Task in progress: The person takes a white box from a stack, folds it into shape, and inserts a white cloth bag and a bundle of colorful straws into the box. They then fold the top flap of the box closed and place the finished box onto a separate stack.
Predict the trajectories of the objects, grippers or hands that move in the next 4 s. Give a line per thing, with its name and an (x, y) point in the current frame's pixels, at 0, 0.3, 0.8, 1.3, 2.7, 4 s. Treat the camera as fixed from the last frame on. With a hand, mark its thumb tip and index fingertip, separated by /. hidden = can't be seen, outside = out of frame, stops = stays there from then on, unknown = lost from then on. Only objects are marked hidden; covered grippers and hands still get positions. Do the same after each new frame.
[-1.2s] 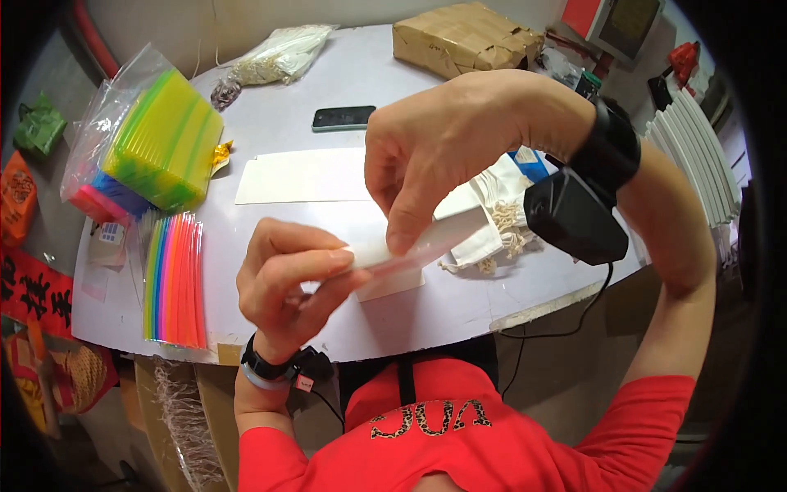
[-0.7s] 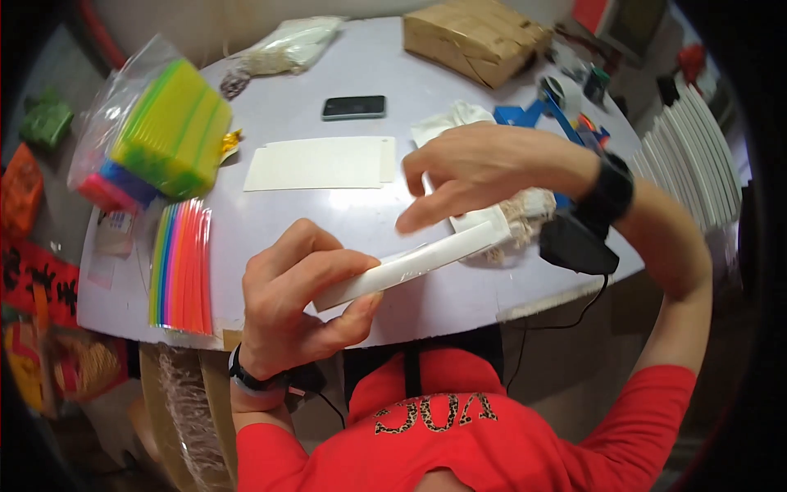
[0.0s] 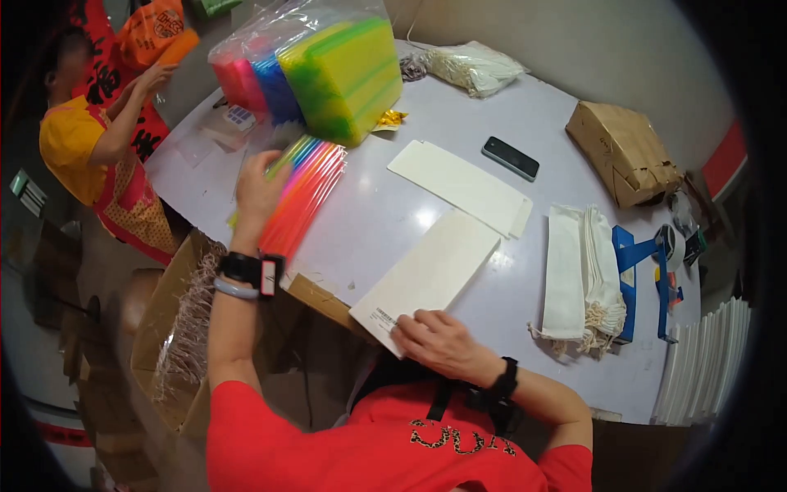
white cardboard box: (427, 276) (427, 276) (427, 276) (427, 276) (427, 276) (444, 269)
pack of colorful straws: (295, 197) (285, 199) (580, 279) (603, 338) (521, 328) (579, 291)
white cloth drawstring bag: (563, 271) (563, 271) (563, 271) (535, 260) (489, 272) (536, 247)
left hand: (288, 168)/(278, 158) (259, 195)/(249, 190) (512, 259)/(514, 248) (546, 206)/(537, 197) (514, 264)/(507, 238) (434, 310)/(439, 253)
right hand: (415, 350)/(408, 332) (418, 341)/(417, 318) (565, 293)/(557, 275) (603, 342)/(592, 328) (510, 291)/(528, 286) (561, 252)/(583, 259)

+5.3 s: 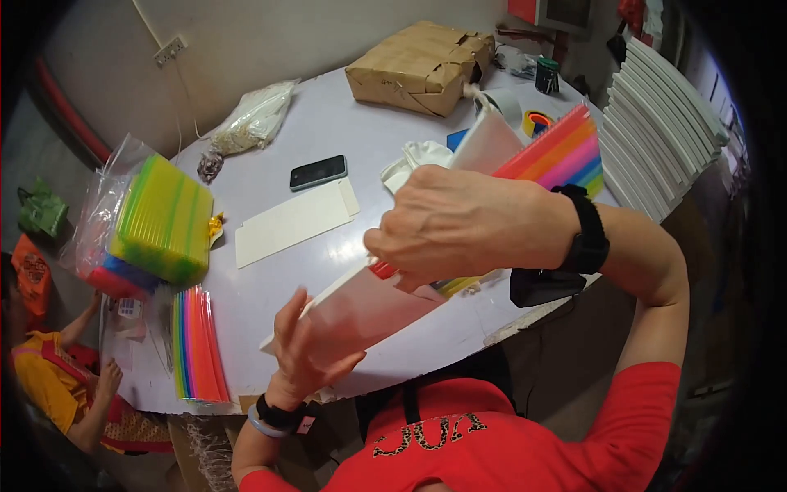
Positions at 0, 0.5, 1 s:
white cardboard box: (357, 315) (346, 323) (339, 329)
pack of colorful straws: (529, 175) (402, 142) (289, 267)
white cloth drawstring bag: (480, 150) (271, 157) (237, 263)
left hand: (353, 343)/(323, 315) (344, 297)/(326, 234) (315, 307)/(287, 244)
right hand: (404, 276)/(407, 238) (250, 59)/outside (267, 308)/(245, 233)

